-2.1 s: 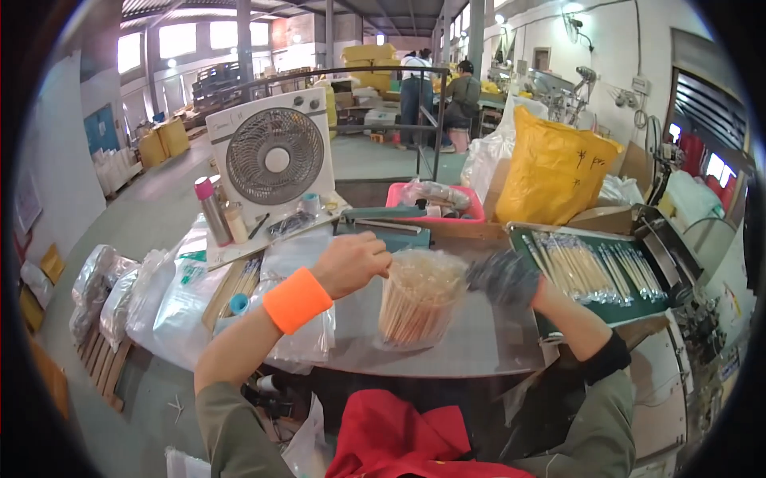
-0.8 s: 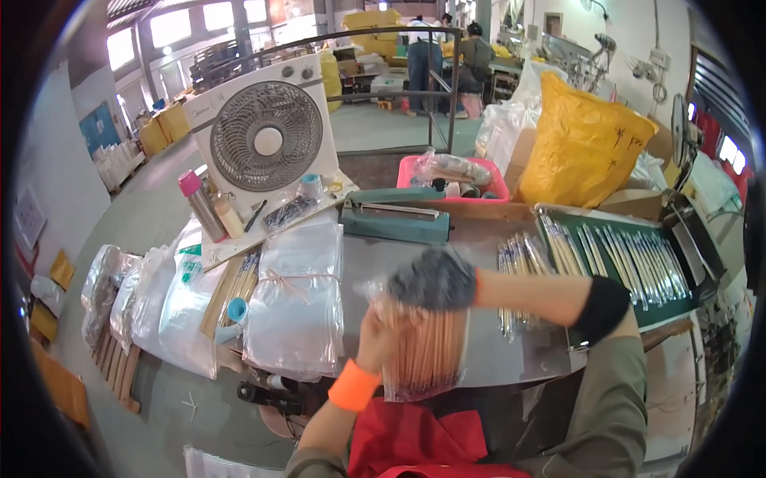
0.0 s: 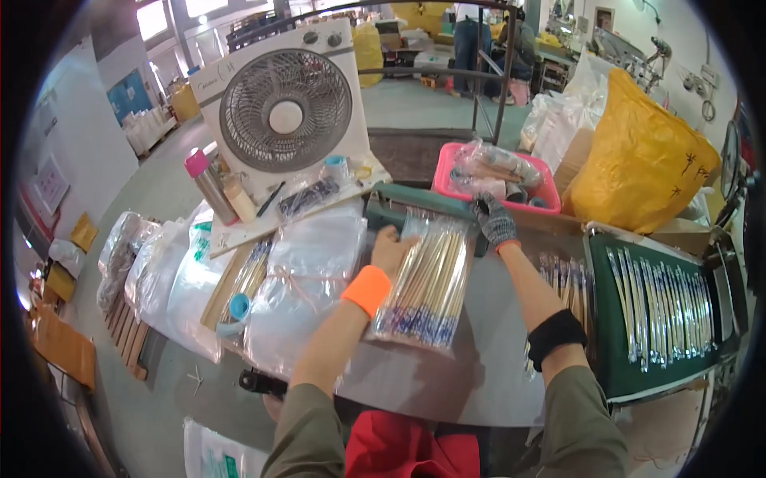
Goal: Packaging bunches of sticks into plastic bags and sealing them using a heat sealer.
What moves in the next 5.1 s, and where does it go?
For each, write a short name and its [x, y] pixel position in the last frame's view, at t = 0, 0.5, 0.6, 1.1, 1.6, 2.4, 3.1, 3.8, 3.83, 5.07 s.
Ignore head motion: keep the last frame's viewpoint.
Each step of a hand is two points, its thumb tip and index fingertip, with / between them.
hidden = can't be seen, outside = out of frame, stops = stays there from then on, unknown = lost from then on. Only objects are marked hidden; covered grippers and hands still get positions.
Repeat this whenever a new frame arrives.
clear bag filled with wrapped chopsticks: [424, 284] [427, 274] [426, 281] [363, 386] [286, 458] outside outside outside outside hidden
large translucent plastic sack: hidden [299, 477] outside outside outside outside outside outside outside hidden
left hand: [418, 244]/[408, 236] outside outside [300, 455]/[294, 443] outside outside/[287, 475] outside outside outside outside
right hand: [476, 208]/[479, 200] [458, 218]/[476, 195] [448, 240]/[464, 225] [419, 369]/[405, 344] [313, 451]/[305, 435] outside outside outside outside [532, 413]/[544, 402]

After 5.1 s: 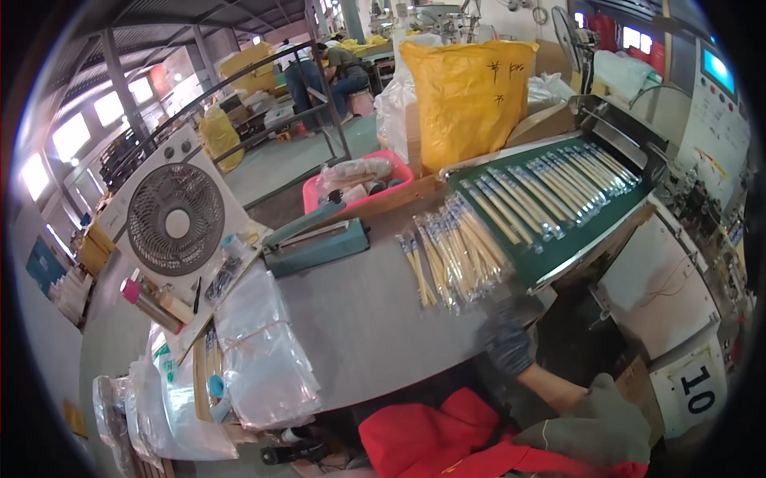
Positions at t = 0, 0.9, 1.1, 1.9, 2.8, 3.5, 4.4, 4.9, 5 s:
bunch of wrapped chopsticks: [457, 255] [418, 266] [382, 313] [387, 321] [404, 308] [387, 333] [427, 418] [419, 423] [421, 422]
left hand: outside [434, 291]/[398, 279] [376, 332]/[350, 321] [352, 347]/[335, 338] [377, 338]/[357, 324] [368, 304]/[361, 304] [444, 390]/[397, 382] [273, 398]/[268, 397] [272, 376]/[272, 377]
right hand: [488, 333]/[492, 319] [450, 298]/[454, 286] [430, 308]/[433, 299] [468, 216]/[471, 198] [519, 202]/[519, 196] [373, 306]/[377, 289] [407, 376]/[385, 349] [405, 374]/[393, 373] [402, 376]/[392, 373]

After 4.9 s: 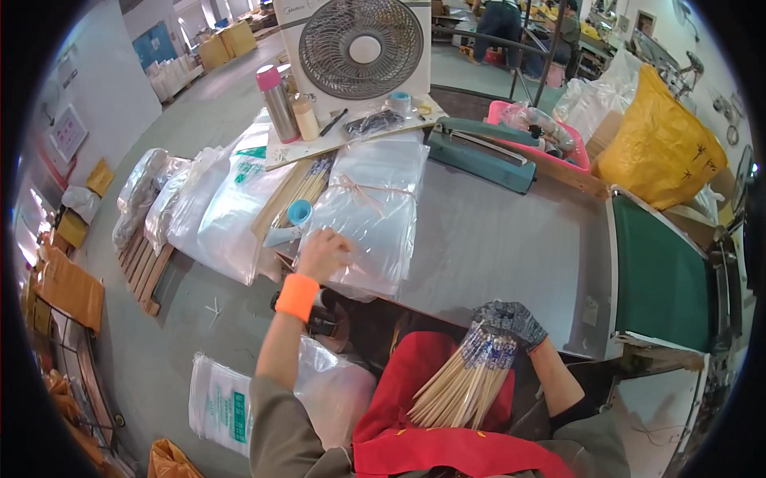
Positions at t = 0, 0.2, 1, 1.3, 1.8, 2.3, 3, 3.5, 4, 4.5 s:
bunch of wrapped chopsticks: [469, 373] [469, 373] [464, 375] [472, 372] [465, 351] [521, 256] [537, 279] [523, 263] [515, 275] [503, 276]
clear plastic bag: [365, 233] [366, 226] [482, 307] [494, 323] [466, 338] [522, 259] [541, 276] [527, 251] [520, 264] [503, 268]
left hand: [350, 257]/[347, 252] [366, 236]/[364, 237] [444, 386]/[445, 382] [450, 354]/[446, 339] [427, 384]/[434, 381] [485, 211]/[489, 202] [521, 214]/[519, 200] [493, 198]/[487, 182] [491, 209]/[491, 201] [494, 234]/[485, 220]
right hand: [491, 322]/[479, 313] [486, 321]/[476, 313] [467, 395]/[487, 366] [498, 388]/[506, 373] [490, 393]/[487, 388] [588, 247]/[579, 236] [527, 260]/[535, 201] [580, 251]/[582, 236] [549, 292]/[546, 244] [518, 244]/[524, 225]

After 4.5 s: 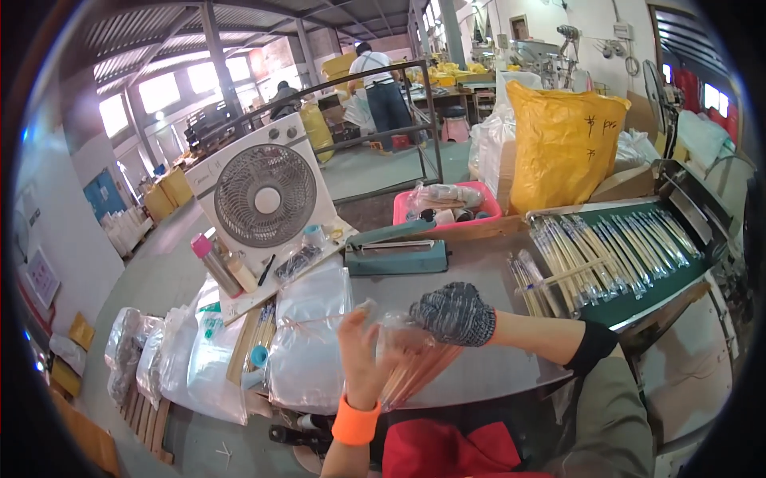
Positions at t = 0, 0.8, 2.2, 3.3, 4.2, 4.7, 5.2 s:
bunch of wrapped chopsticks: [415, 362] [390, 302] [316, 468] hidden hidden hidden hidden
clear plastic bag: [413, 356] [390, 299] [313, 458] hidden hidden hidden hidden
bunch of wrapped chopsticks: [535, 287] [535, 287] [535, 287] [535, 287] [502, 282] [425, 341] [418, 346]
left hand: [391, 333]/[376, 327] [390, 267]/[395, 272] outside [386, 473]/[388, 455] [500, 315]/[483, 298] [403, 342]/[395, 339] [373, 348]/[375, 348]
right hand: [420, 330]/[419, 313] [398, 215]/[401, 203] [356, 406]/[333, 399] [501, 377]/[500, 371] [502, 322]/[516, 310] [464, 330]/[470, 315] [473, 341]/[476, 328]

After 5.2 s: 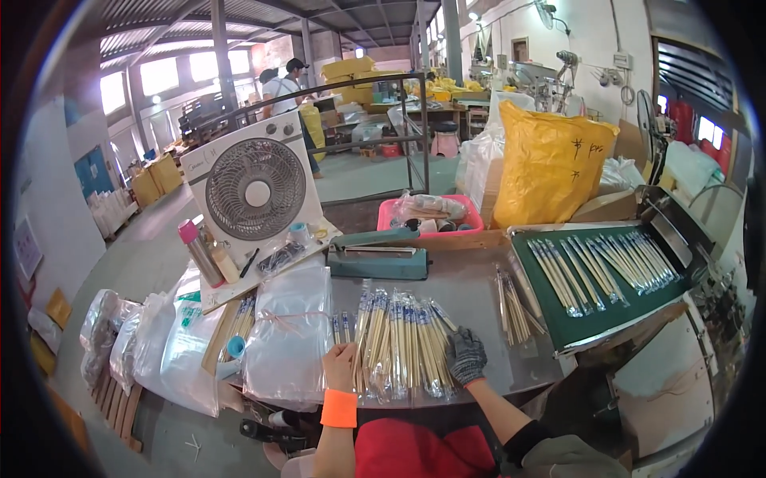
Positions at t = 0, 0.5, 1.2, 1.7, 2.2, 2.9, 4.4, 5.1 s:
bunch of wrapped chopsticks: [397, 344] [402, 343] [417, 341] [409, 344] [404, 346] [426, 343] [455, 333] [420, 353]
left hand: [352, 345]/[354, 345] [366, 347]/[354, 344] [385, 341]/[379, 341] [364, 339]/[366, 334] [348, 349]/[351, 351] [391, 356]/[369, 339] [413, 356]/[403, 340] [409, 325]/[396, 318]
right hand: [450, 347]/[454, 334] [450, 353]/[456, 335] [471, 335]/[483, 316] [450, 350]/[462, 330] [451, 350]/[463, 332] [502, 310]/[517, 292] [506, 292]/[509, 286] [414, 318]/[424, 312]

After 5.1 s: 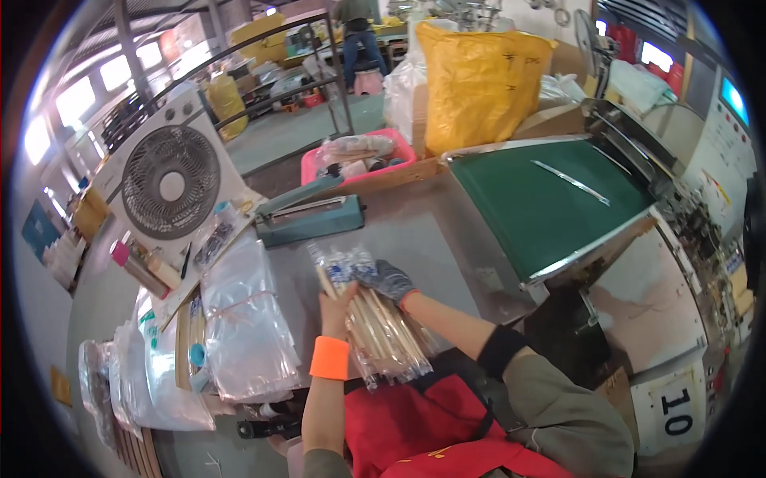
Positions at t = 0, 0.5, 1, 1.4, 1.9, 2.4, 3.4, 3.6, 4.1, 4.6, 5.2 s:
bunch of wrapped chopsticks: [371, 317] [389, 310] [391, 311] [370, 366] [399, 404] [405, 415] [402, 427] [415, 408] [403, 401] [377, 368] [338, 325]
clear plastic bag: hidden hidden hidden hidden hidden [241, 352] [334, 351] [384, 350] [383, 367] [377, 370] [339, 317]
single chopstick wrapper: [571, 182] [542, 188] hidden hidden hidden hidden hidden hidden hidden hidden hidden
left hand: [352, 287]/[339, 281] [330, 315]/[316, 309] [330, 304]/[318, 302] [363, 354]/[335, 340] [408, 396]/[382, 372] [291, 378]/[286, 374] [382, 409]/[384, 406] [393, 421]/[384, 406] [370, 411]/[367, 407] [326, 371]/[327, 361] [259, 297]/[253, 291]
right hand: [356, 278]/[367, 267] [560, 195]/[564, 188] [419, 245]/[418, 240] [368, 347]/[375, 319] [395, 369]/[381, 332] [393, 361]/[378, 356] [386, 397]/[386, 361] [429, 419]/[438, 383] [441, 385]/[432, 377] [414, 340]/[412, 335] [423, 227]/[423, 227]

